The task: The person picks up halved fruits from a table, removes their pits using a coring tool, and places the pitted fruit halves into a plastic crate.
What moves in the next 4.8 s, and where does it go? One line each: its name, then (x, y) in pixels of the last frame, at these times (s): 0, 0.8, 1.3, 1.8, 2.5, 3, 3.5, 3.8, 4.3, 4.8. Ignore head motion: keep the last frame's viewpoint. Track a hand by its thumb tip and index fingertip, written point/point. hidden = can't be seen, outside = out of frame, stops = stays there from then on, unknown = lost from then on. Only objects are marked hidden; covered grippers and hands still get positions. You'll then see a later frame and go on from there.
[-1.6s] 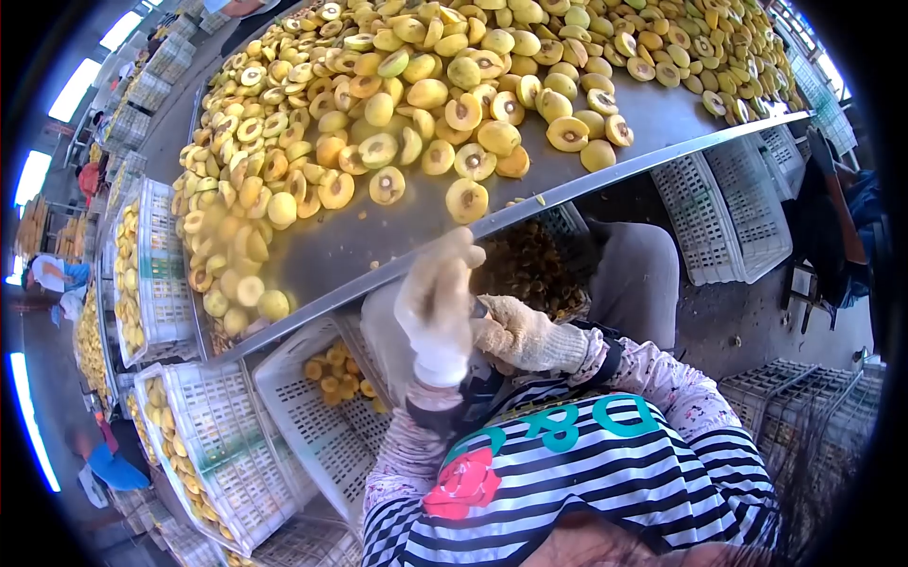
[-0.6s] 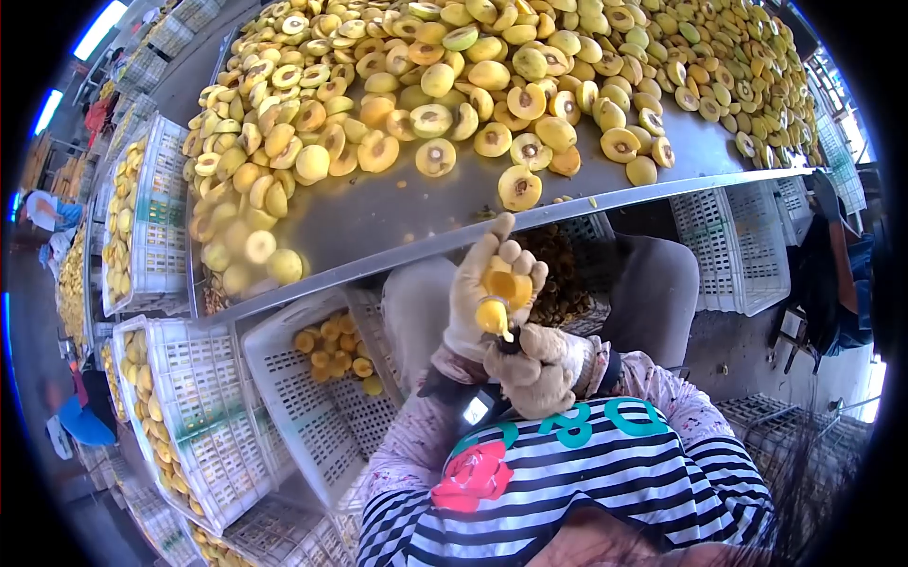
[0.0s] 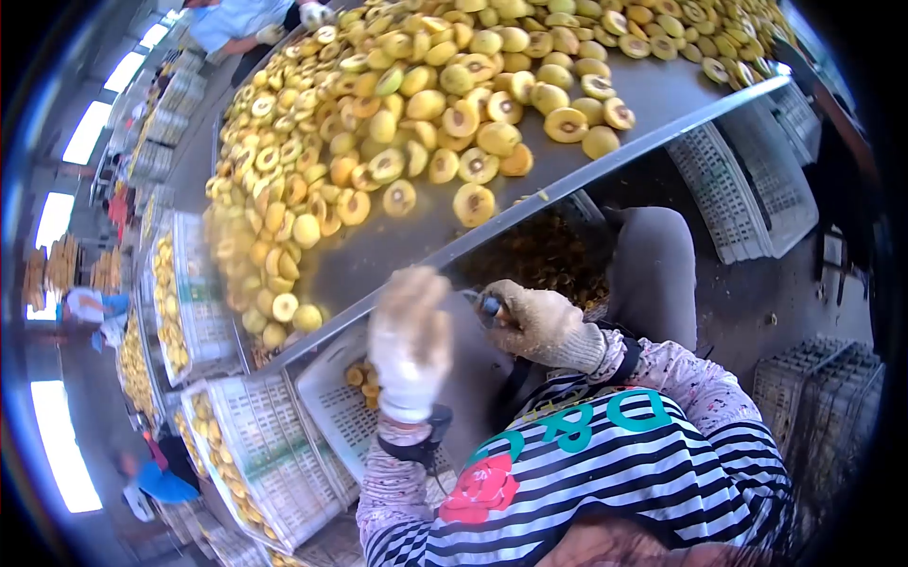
metal loop coring tool with black handle: (487, 305) (496, 305) (494, 276) (486, 315) (485, 304) (481, 319) (459, 340) (480, 290) (544, 250) (501, 307)
yellow peach half: (399, 198) (408, 205) (469, 292) (442, 300) (465, 288) (458, 293) (453, 312) hidden hidden hidden
yellow peach half: (474, 204) (474, 204) (474, 204) (474, 204) (474, 204) (474, 204) (474, 204) (474, 204) (478, 201) (476, 289)
left hand: (429, 311)/(439, 280) (411, 209)/(390, 190) (447, 276)/(466, 261) (403, 282)/(438, 267) (437, 261)/(450, 237) (436, 286)/(442, 248) (440, 279)/(470, 251) (358, 342)/(348, 324) (489, 193)/(461, 178) (436, 271)/(464, 256)
right hand: (492, 333)/(495, 308) (503, 330)/(506, 317) (483, 295)/(481, 263) (478, 334)/(485, 313) (477, 324)/(483, 336) (475, 342)/(471, 345) (479, 325)/(490, 376) (488, 296)/(492, 332) (539, 278)/(540, 294) (492, 324)/(496, 321)

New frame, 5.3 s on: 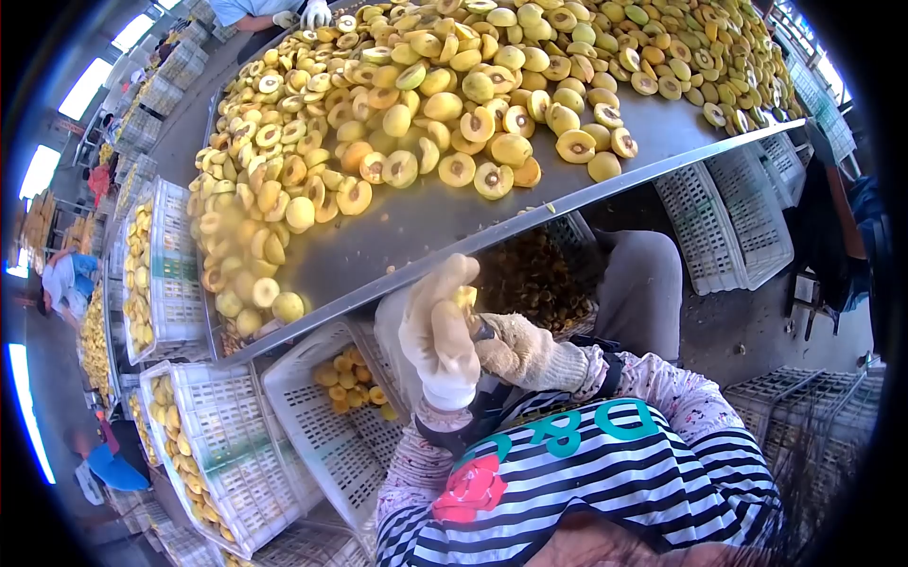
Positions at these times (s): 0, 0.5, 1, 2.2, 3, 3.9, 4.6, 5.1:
metal loop coring tool with black handle: (481, 327) (481, 328) (475, 336) (506, 280) (512, 281) (478, 327) (489, 330) (499, 344)
yellow peach half: (464, 298) (468, 301) (470, 318) hidden hidden hidden hidden hidden
yellow peach half: (455, 170) (455, 170) (455, 170) (455, 170) (494, 266) (459, 308) (481, 300) (446, 300)
left hand: (455, 313)/(456, 264) (450, 294)/(464, 252) (470, 294)/(503, 289) (425, 222)/(423, 195) (465, 251)/(487, 231) (450, 276)/(476, 277) (462, 257)/(482, 240) (425, 258)/(444, 243)
right hand: (467, 351)/(457, 340) (470, 348)/(472, 354) (477, 347)/(494, 376) (509, 293)/(509, 329) (505, 296)/(507, 322) (470, 347)/(467, 340) (480, 343)/(487, 361) (512, 349)/(528, 383)

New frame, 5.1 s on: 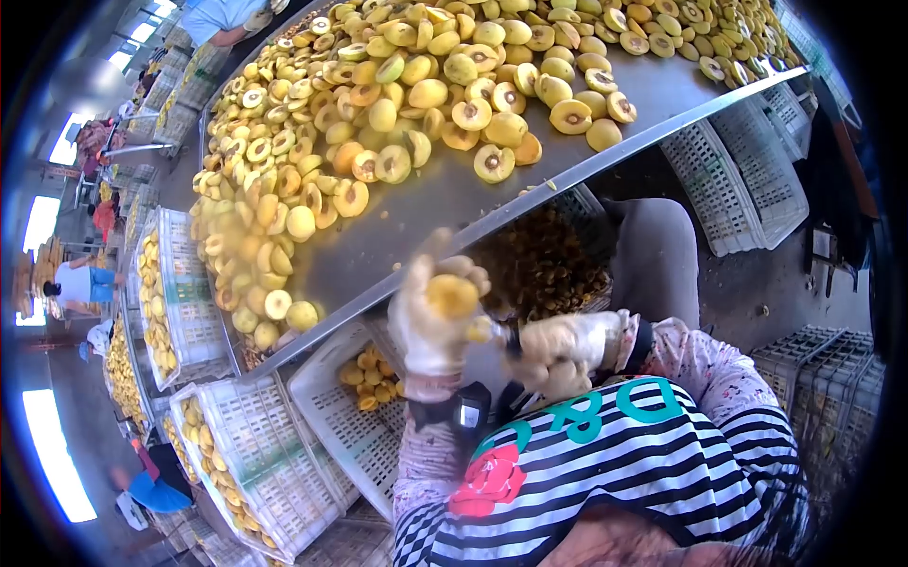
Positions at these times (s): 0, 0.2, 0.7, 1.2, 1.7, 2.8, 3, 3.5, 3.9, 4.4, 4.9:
metal loop coring tool with black handle: (506, 339) (521, 269) (728, 209) (717, 232) (739, 185) (730, 190) (729, 192) (721, 193) (713, 189) (689, 180) (677, 194)
left hand: (422, 256)/(442, 237) (369, 320)/(349, 308) (529, 254)/(524, 253) (517, 288)/(513, 288) (547, 274)/(541, 264) (524, 273)/(526, 259) (481, 273)/(478, 256) (522, 318)/(522, 313) (509, 255)/(501, 239) (541, 246)/(545, 239) (278, 219)/(261, 215)
right hand: (520, 343)/(540, 376) (532, 285)/(540, 318) (713, 230)/(708, 223) (686, 238)/(690, 227) (731, 191)/(707, 199) (716, 198)/(697, 203) (717, 200)/(696, 204) (703, 206)/(694, 202) (693, 198)/(685, 199) (670, 192)/(660, 195) (664, 209)/(653, 208)

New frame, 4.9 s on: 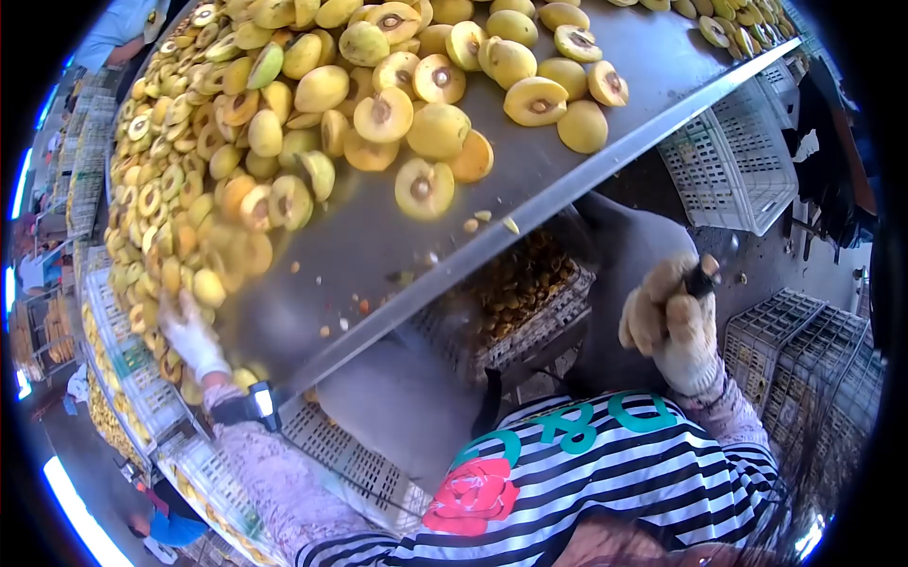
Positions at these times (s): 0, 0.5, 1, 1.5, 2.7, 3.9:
metal loop coring tool with black handle: (704, 275) (688, 255) (725, 271) (777, 264) (461, 419) (482, 415)
small peach piece with pit: hidden hidden hidden hidden (431, 446) (457, 380)
pale yellow peach half: hidden (317, 232) (380, 268) stops
left hand: (184, 290)/(168, 284) (255, 155)/(231, 139) (307, 280)/(285, 231) (533, 235)/(528, 220) (429, 456)/(406, 431) (462, 392)/(448, 360)
right hand: (684, 305)/(663, 282) (662, 290)/(644, 268) (708, 297)/(681, 290) (766, 288)/(743, 275) (465, 450)/(469, 419) (479, 426)/(501, 446)

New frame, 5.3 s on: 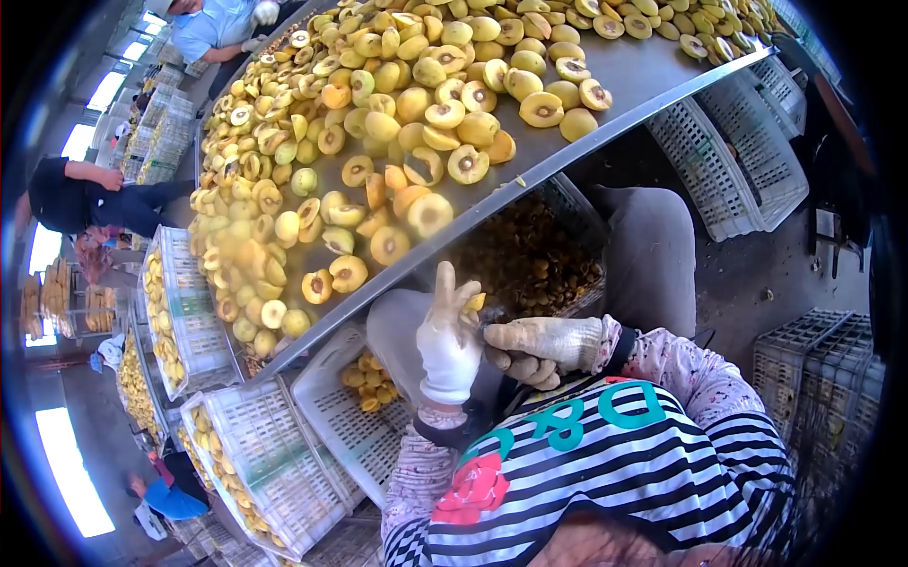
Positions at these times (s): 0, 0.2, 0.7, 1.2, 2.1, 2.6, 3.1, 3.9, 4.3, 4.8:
metal loop coring tool with black handle: (490, 319) (495, 304) (577, 189) (452, 320) (467, 316) (471, 322) (464, 338) (466, 281) (434, 328) (448, 326)
yellow peach half: (390, 245) (390, 245) (395, 230) (429, 308) (444, 299) (450, 300) (457, 316) hidden hidden hidden
yellow peach half: (348, 274) (348, 274) (348, 274) (348, 274) (348, 274) (348, 274) (348, 274) (346, 272) (393, 293) (425, 305)
left hand: (469, 314)/(443, 267) (468, 303)/(442, 258) (406, 235)/(389, 215) (382, 300)/(407, 275) (401, 276)/(437, 266) (412, 265)/(440, 236) (443, 278)/(468, 257) (337, 274)/(322, 263) (377, 294)/(373, 280) (377, 301)/(398, 285)
right hand: (490, 334)/(510, 364) (502, 300)/(516, 337) (578, 196)/(559, 235) (448, 338)/(462, 356) (457, 337)/(468, 350) (467, 340)/(483, 359) (461, 349)/(484, 374) (478, 281)/(487, 324) (439, 340)/(458, 364) (437, 350)/(447, 345)

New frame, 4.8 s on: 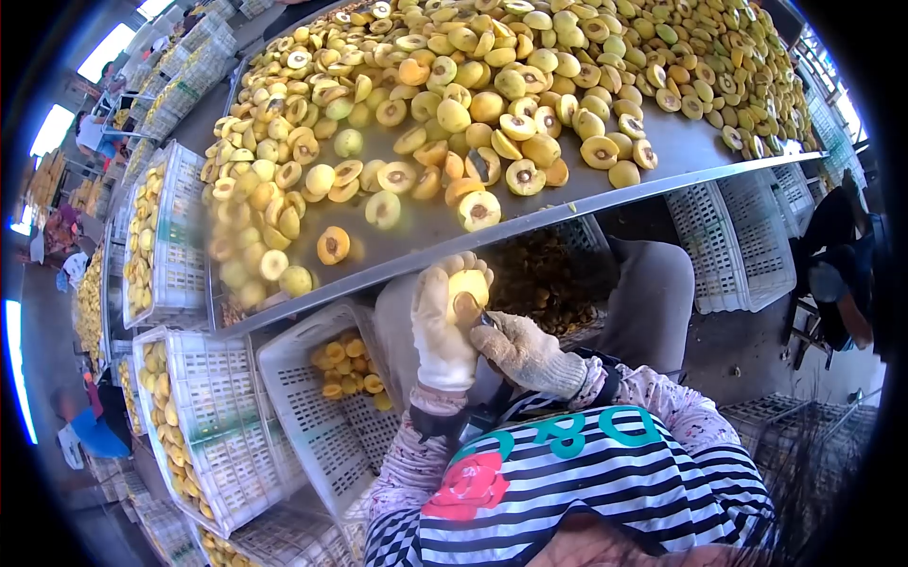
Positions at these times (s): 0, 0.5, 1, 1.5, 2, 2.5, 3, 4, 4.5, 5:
metal loop coring tool with black handle: (482, 319) (499, 329) (531, 314) (518, 305) (499, 317) (485, 305) (504, 303) (504, 317) (503, 319) (519, 305)
yellow peach half: (467, 292) (498, 303) (532, 274) (450, 294) hidden hidden hidden hidden hidden hidden
orange-yellow peach half: (333, 245) (333, 245) (333, 245) (333, 245) (333, 241) (469, 283) (492, 275) (502, 286) (500, 294) (520, 278)
left hand: (430, 272)/(454, 263) (488, 269)/(512, 255) (529, 238)/(551, 230) (433, 254)/(460, 247) (335, 242)/(320, 223) (448, 254)/(450, 258) (468, 247)/(488, 249) (482, 251)/(509, 251) (499, 250)/(523, 244) (504, 235)/(530, 226)
right hand: (471, 338)/(471, 338) (496, 336)/(511, 369) (548, 305)/(556, 358) (531, 315)/(532, 359) (518, 321)/(520, 364) (478, 318)/(485, 345) (491, 318)/(488, 324) (491, 337)/(483, 332) (504, 325)/(517, 360) (540, 297)/(538, 349)

